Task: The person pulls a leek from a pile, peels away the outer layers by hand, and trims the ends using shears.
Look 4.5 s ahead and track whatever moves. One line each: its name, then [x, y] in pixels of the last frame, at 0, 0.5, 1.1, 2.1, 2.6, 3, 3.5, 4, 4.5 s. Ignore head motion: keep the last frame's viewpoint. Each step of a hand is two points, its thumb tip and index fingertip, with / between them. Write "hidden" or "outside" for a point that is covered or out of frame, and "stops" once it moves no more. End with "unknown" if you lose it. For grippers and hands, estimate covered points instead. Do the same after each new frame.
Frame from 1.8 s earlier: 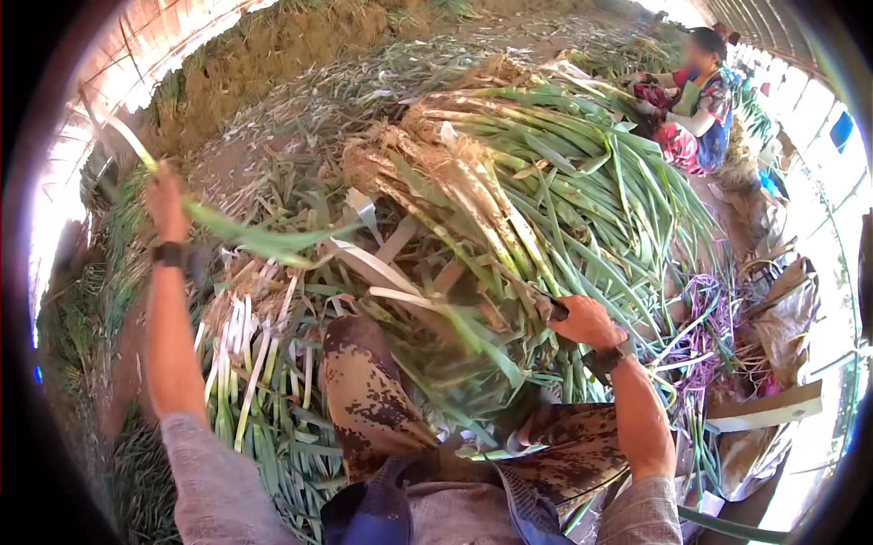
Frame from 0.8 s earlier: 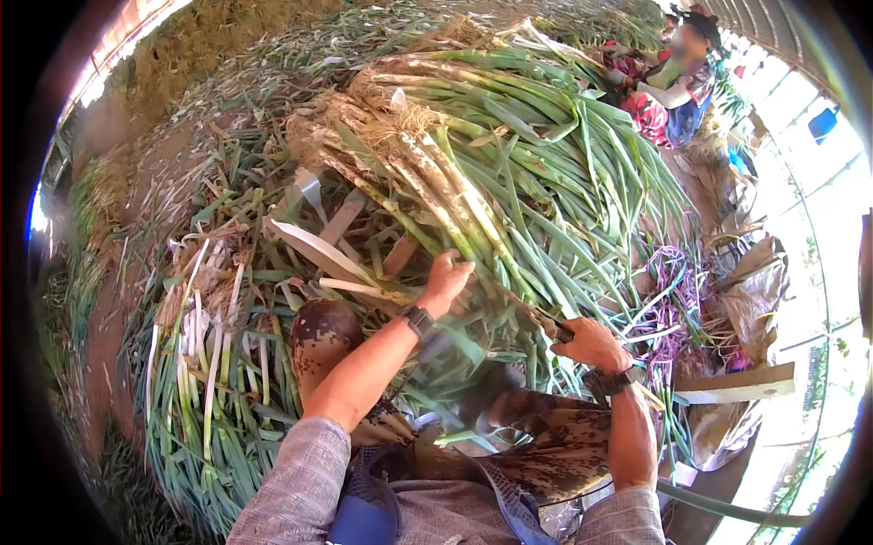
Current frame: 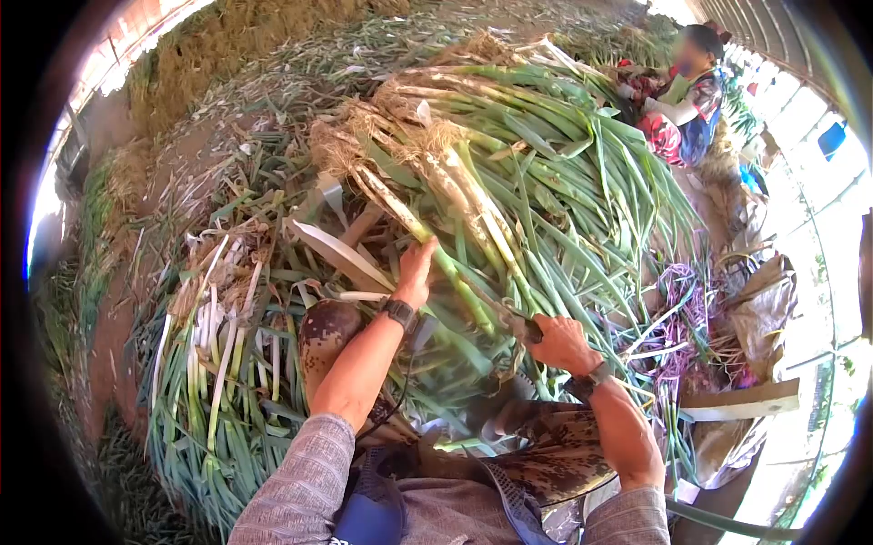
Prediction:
dark-handled knife: [513, 322] [494, 299] [471, 288] [433, 267] [477, 315] [468, 306] [442, 286] [437, 280] [422, 253]
leek with roots: [436, 253] [434, 253] [412, 264] [386, 267] [393, 279] [393, 279] [391, 282] [376, 277] [377, 277]
left hand: [433, 233]/[432, 234] [436, 245]/[442, 240] [423, 246]/[423, 246] [411, 253]/[414, 250] [370, 229]/[372, 228] [368, 230]/[371, 228] [368, 229]/[376, 237] [318, 204]/[328, 198] [334, 204]/[336, 201]
right hand: [529, 333]/[538, 328] [508, 310]/[515, 310] [477, 296]/[484, 293] [438, 276]/[450, 272] [493, 328]/[500, 316] [479, 314]/[486, 307] [451, 296]/[458, 287] [449, 295]/[456, 283] [434, 264]/[433, 246]

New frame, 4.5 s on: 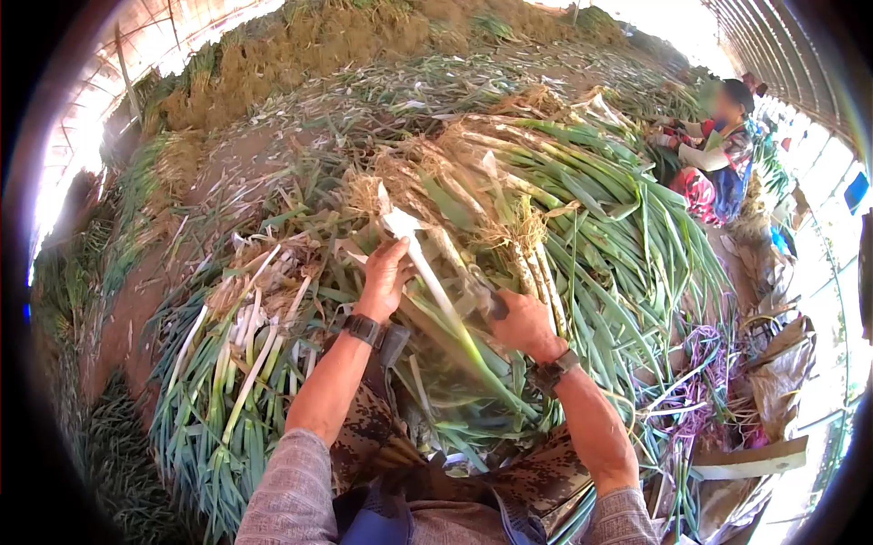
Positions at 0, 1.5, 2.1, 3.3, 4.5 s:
dark-handled knife: [482, 296] [489, 315] [497, 305] [549, 340] [592, 372]
leek with roots: [449, 312] [432, 320] [440, 317] [432, 332] [235, 346]
thick leek with roots: hidden hidden hidden [542, 301] [551, 320]
left hand: [404, 238]/[406, 235] [394, 234]/[405, 232] [404, 234]/[422, 234] [424, 273]/[427, 285] [563, 287]/[525, 274]
right hand: [492, 307]/[492, 291] [504, 328]/[506, 318] [502, 318]/[509, 304] [553, 352]/[559, 344] [603, 389]/[606, 381]

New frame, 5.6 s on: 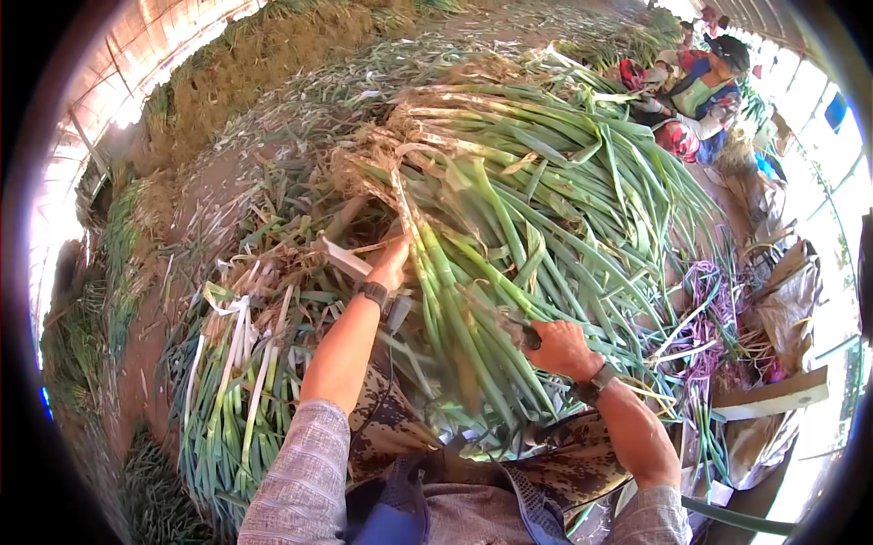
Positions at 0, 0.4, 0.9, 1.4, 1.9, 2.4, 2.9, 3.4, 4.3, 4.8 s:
dark-handled knife: [511, 327] [488, 317] [467, 318] [492, 313] [488, 321] [492, 317] [503, 310] [510, 312] [507, 265] [506, 281]
thick leek with roots: [434, 253] [433, 261] [435, 265] [434, 264] [431, 265] [434, 262] [436, 270] [436, 276] [442, 294] [431, 293]
left hand: [412, 225]/[421, 228] [420, 250]/[417, 259] [448, 288]/[451, 295] [410, 265]/[415, 271] [402, 253]/[403, 255] [427, 254]/[428, 255] [418, 233]/[431, 239] [405, 230]/[415, 227] [424, 235]/[443, 246] [401, 231]/[424, 232]
right hand: [527, 340]/[537, 334] [498, 329]/[511, 322] [481, 333]/[483, 303] [509, 333]/[510, 315] [506, 343]/[515, 325] [512, 335]/[516, 320] [516, 327]/[523, 309] [523, 331]/[525, 310] [513, 288]/[524, 269] [519, 301]/[528, 284]

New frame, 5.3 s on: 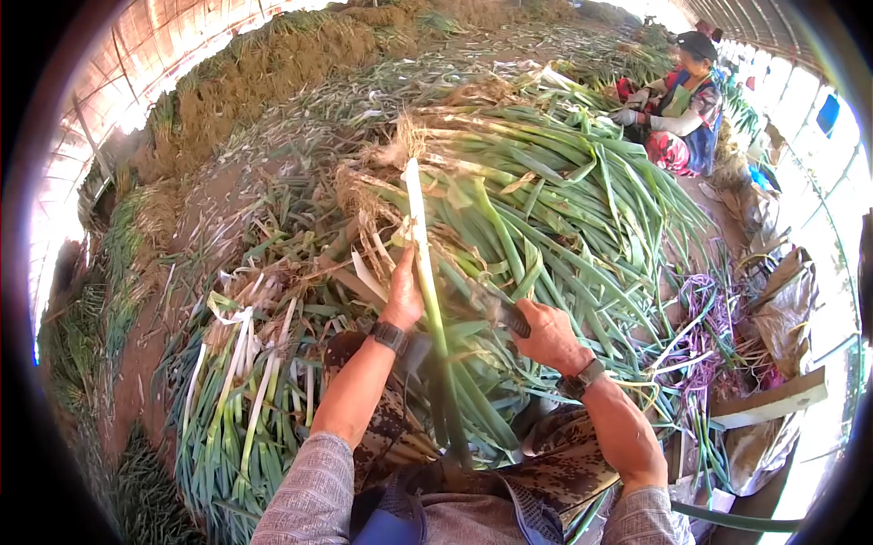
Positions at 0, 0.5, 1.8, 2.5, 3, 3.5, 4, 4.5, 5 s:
dark-handled knife: [498, 308] [490, 314] [491, 321] [484, 332] [462, 329] [439, 324] [437, 328] [457, 329] [474, 349]
thick leek with roots: [431, 302] [432, 306] [424, 314] [321, 244] [342, 235] [343, 242] [302, 242] [255, 238] [229, 285]
left hand: [408, 239]/[421, 242] [406, 245]/[420, 243] [389, 234]/[410, 248] [248, 130]/[287, 157] [259, 132]/[294, 159] [260, 155]/[296, 181] [207, 181]/[246, 190] [197, 148]/[233, 169] [230, 261]/[224, 281]
right hand: [512, 330]/[518, 310] [507, 332]/[514, 317] [517, 340]/[520, 321] [506, 349]/[511, 333] [498, 347]/[497, 329] [480, 346]/[473, 324] [471, 345]/[470, 326] [495, 343]/[490, 331] [513, 360]/[511, 354]

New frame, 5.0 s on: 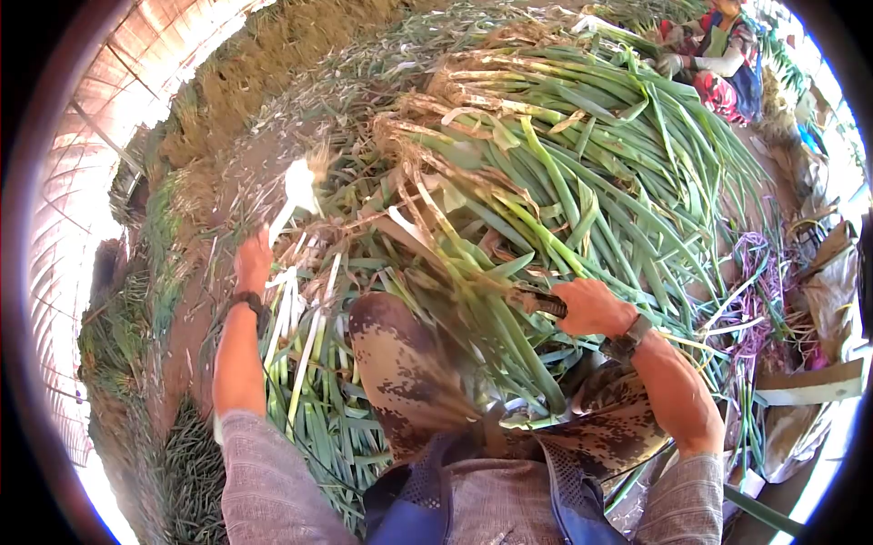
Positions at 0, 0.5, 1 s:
dark-handled knife: [527, 300] [526, 297] [508, 311]
thick leek with roots: [266, 248] [302, 326] [302, 326]
left hand: [265, 224]/[261, 244] [423, 252]/[423, 249] [441, 261]/[451, 262]
right hand: [567, 312]/[565, 305] [549, 309]/[553, 294] [539, 322]/[535, 306]

